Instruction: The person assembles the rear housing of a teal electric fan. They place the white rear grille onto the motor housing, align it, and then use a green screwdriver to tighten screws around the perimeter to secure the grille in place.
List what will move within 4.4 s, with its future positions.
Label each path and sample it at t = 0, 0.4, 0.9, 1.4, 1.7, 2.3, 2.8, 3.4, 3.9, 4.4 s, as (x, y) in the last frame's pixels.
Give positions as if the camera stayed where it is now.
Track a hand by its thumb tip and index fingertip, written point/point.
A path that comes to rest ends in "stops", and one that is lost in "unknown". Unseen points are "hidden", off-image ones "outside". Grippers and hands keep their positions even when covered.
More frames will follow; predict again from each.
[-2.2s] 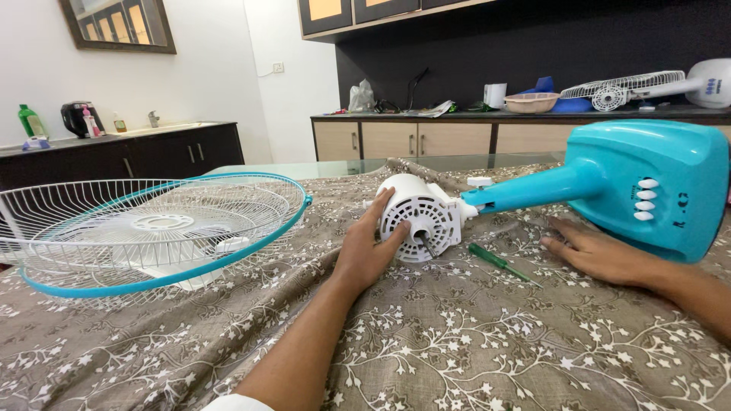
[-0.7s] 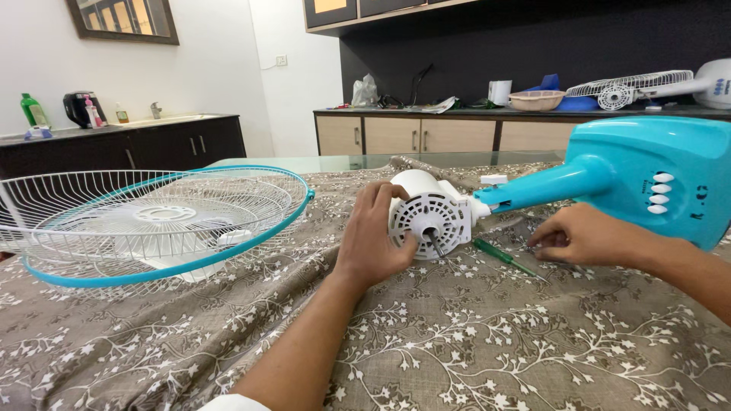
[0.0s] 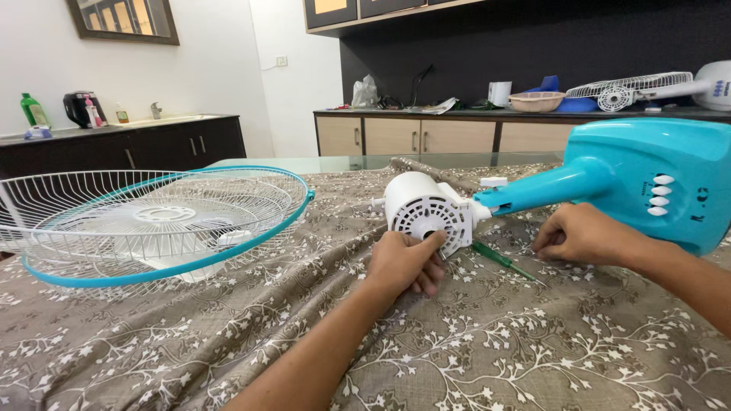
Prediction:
left hand: (442, 236)/(437, 269) (441, 242)/(445, 249) (442, 244)/(446, 247) (435, 233)/(439, 239) (435, 231)/(436, 238) (436, 234)/(437, 239) (431, 227)/(433, 235) (444, 243)/(443, 245) (439, 233)/(449, 241) (446, 241)/(448, 254)
right hand: (537, 258)/(538, 249) (537, 241)/(539, 239) (446, 197)/(444, 191) (448, 216)/(444, 206) (447, 217)/(443, 206) (449, 217)/(446, 209) (443, 225)/(440, 215) (442, 227)/(439, 215) (443, 224)/(438, 215) (439, 222)/(434, 209)

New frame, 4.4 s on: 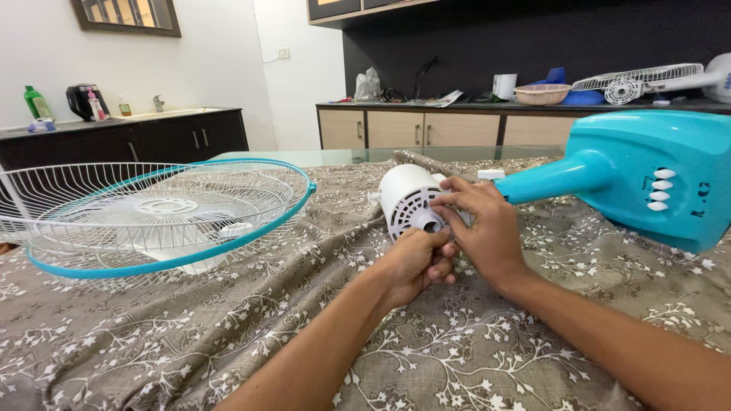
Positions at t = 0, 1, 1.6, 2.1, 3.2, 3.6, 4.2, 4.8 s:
round white motor grille: (425, 217) (427, 214) (420, 199) (419, 196) (414, 190) (412, 190) (414, 192) (418, 193)
left hand: (449, 233)/(451, 246) (442, 224)/(456, 242) (427, 198)/(440, 222) (428, 197)/(444, 217) (429, 197)/(439, 215) (426, 192)/(428, 223) (429, 194)/(434, 217) (431, 188)/(428, 222)
right hand: (442, 214)/(437, 200) (468, 188)/(464, 182) (456, 206)/(454, 197) (448, 218)/(442, 206) (433, 239)/(431, 223) (428, 241)/(413, 198) (442, 236)/(430, 220) (453, 213)/(440, 201)

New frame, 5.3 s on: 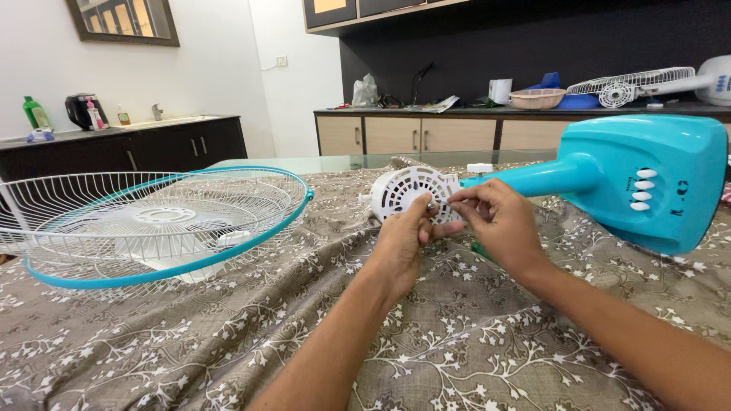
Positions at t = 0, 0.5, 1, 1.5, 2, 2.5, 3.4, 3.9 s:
left hand: (423, 197)/(432, 216) (423, 194)/(426, 220) (426, 198)/(434, 221) (417, 193)/(428, 214) (422, 197)/(435, 218) (439, 223)/(429, 233) (427, 200)/(423, 189) (424, 197)/(417, 191)
right hand: (456, 207)/(453, 197) (445, 207)/(445, 196) (450, 203)/(448, 199) (457, 204)/(455, 200) (450, 208)/(449, 204) (451, 205)/(445, 201) (448, 203)/(441, 200) (443, 205)/(438, 201)

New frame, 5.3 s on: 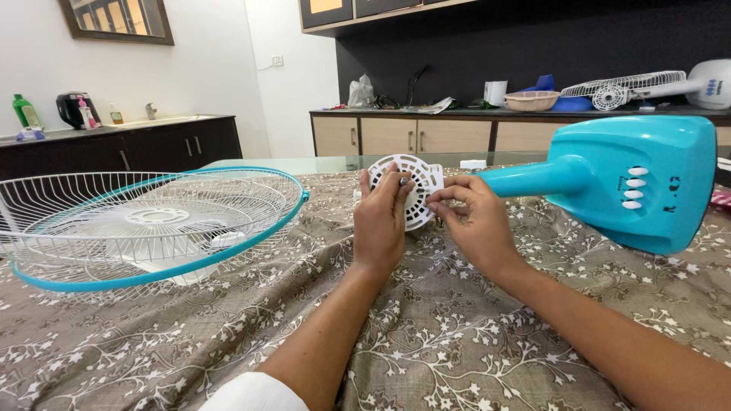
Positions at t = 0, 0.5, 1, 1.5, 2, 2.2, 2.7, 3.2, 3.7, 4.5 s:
right hand: (429, 205)/(430, 199) (427, 222)/(426, 213) (427, 227)/(427, 218) (423, 197)/(424, 188) (421, 190)/(421, 183) (418, 190)/(418, 183) (416, 191)/(425, 186) (424, 193)/(430, 186) (427, 192)/(430, 185) (435, 185)/(439, 181)

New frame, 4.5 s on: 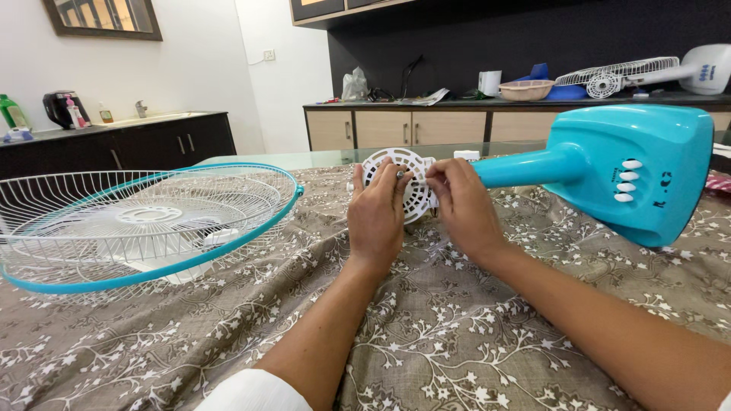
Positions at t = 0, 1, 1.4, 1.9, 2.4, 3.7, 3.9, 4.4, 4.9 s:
green screwdriver: hidden hidden hidden hidden hidden hidden hidden (490, 261) (445, 159)
right hand: (429, 177)/(433, 173) (425, 193)/(427, 185) (422, 194)/(426, 184) (423, 192)/(426, 184) (422, 194)/(425, 186) (412, 202)/(412, 188) (420, 193)/(414, 174) (468, 255)/(474, 249) (451, 153)/(455, 142)

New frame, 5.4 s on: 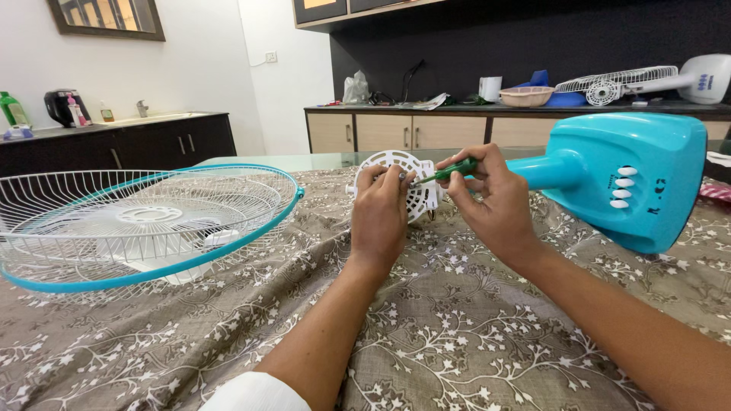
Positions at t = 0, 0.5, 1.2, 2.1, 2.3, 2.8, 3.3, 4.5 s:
green screwdriver: (448, 172) (445, 173) (441, 175) (433, 172) (429, 174) (430, 175) (463, 163) (428, 173)
right hand: (451, 175)/(457, 162) (447, 178)/(448, 162) (443, 181)/(442, 162) (443, 176)/(430, 138) (439, 177)/(421, 144) (434, 175)/(428, 136) (464, 153)/(474, 119) (439, 171)/(432, 153)

